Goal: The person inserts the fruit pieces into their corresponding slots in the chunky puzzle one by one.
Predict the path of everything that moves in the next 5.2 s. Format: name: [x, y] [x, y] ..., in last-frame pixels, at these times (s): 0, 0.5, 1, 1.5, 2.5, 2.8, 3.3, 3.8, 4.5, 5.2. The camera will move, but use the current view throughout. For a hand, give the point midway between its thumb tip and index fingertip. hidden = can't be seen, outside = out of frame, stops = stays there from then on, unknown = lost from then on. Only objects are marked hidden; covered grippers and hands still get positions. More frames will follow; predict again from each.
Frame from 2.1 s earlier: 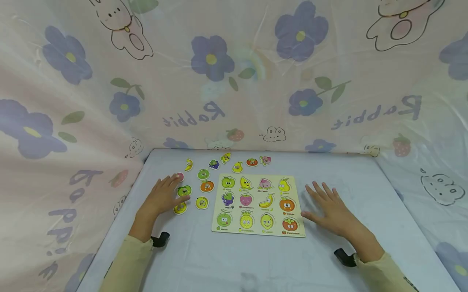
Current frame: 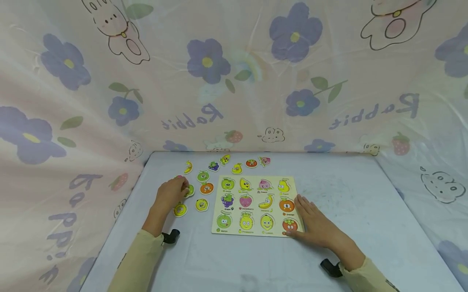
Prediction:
green apple puzzle piece: [189, 191] [200, 186] [215, 185] [225, 184] stops
left hand: [189, 190] [201, 186] [216, 185] [227, 185] [232, 184] [232, 185] [232, 184] [231, 175] [225, 161] [228, 158]

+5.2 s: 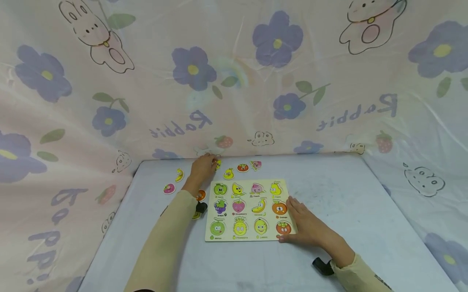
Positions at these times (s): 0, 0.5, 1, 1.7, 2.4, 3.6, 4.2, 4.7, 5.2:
yellow mango puzzle piece: [217, 164] [217, 164] [218, 165] [218, 167] [221, 171] [231, 182] [237, 188] stops
left hand: [219, 163] [219, 164] [219, 166] [219, 166] [222, 170] [233, 181] [238, 186] [240, 188] [240, 189]

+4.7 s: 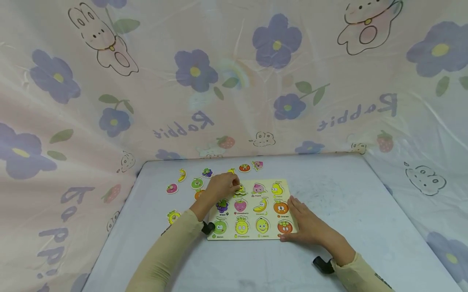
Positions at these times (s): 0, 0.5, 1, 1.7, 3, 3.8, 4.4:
left hand: [241, 188] [241, 189] [242, 189] [241, 190] [251, 176] [258, 167] [263, 167]

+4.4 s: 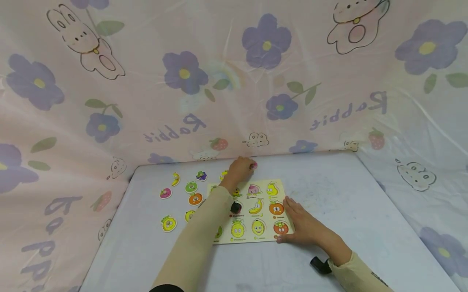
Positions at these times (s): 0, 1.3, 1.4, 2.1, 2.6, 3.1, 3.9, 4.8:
pink peach puzzle piece: [254, 165] [256, 168] [256, 169] [255, 176] [255, 182] [255, 188] stops
left hand: [257, 168] [259, 168] [259, 168] [258, 177] [257, 181] [257, 188] stops

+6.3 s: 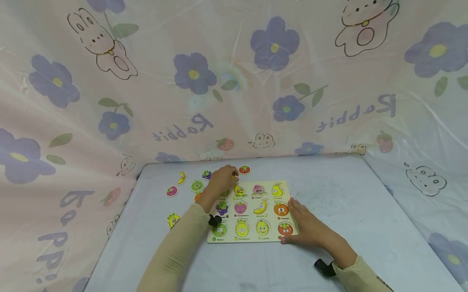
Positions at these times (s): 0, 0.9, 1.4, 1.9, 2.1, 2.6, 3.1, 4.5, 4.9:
yellow pear puzzle piece: hidden [232, 177] [232, 177] [238, 177] [242, 177] [252, 179] [261, 182] [279, 191] [280, 191]
left hand: [240, 179] [234, 177] [234, 177] [241, 176] [244, 176] [255, 179] [264, 182] [281, 189] [282, 189]

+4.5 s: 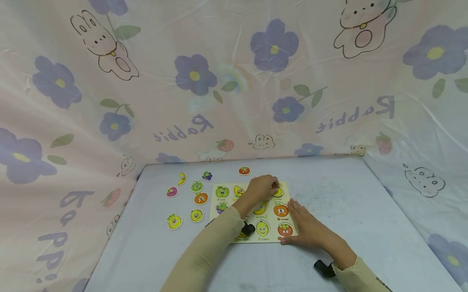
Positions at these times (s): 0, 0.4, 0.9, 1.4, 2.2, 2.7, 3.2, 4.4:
left hand: [281, 190] [281, 190] [282, 191] [281, 191] [281, 192] [270, 191] [252, 185] [213, 176]

